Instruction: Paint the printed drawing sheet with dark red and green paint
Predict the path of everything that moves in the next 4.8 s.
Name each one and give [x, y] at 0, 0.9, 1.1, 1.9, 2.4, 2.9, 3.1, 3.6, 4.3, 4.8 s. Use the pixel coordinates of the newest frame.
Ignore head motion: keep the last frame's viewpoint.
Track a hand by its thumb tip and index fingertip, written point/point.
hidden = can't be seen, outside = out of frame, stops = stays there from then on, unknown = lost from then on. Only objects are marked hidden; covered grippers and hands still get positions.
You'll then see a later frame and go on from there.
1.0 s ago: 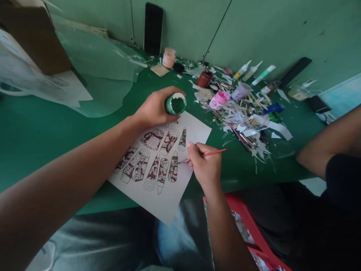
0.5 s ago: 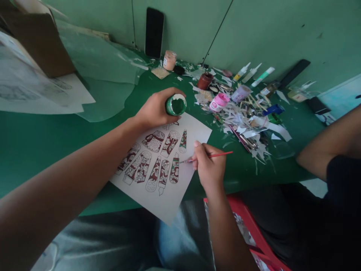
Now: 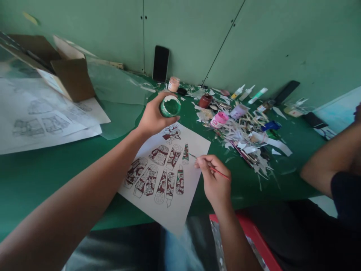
green paint jar: [170, 106] [170, 112] stops
red-handled paintbrush: [210, 166] [202, 160] [202, 161] [200, 161] [201, 161] [202, 162] [202, 161] stops
left hand: [176, 117]/[175, 99] [175, 122]/[174, 106] stops
right hand: [200, 158]/[197, 162] [187, 148]/[191, 165] [186, 150]/[190, 166] [185, 151]/[189, 168] [186, 151]/[190, 167] [188, 151]/[191, 167] [189, 150]/[192, 167] [188, 151]/[191, 167] [191, 149]/[193, 164] [192, 148]/[192, 161]

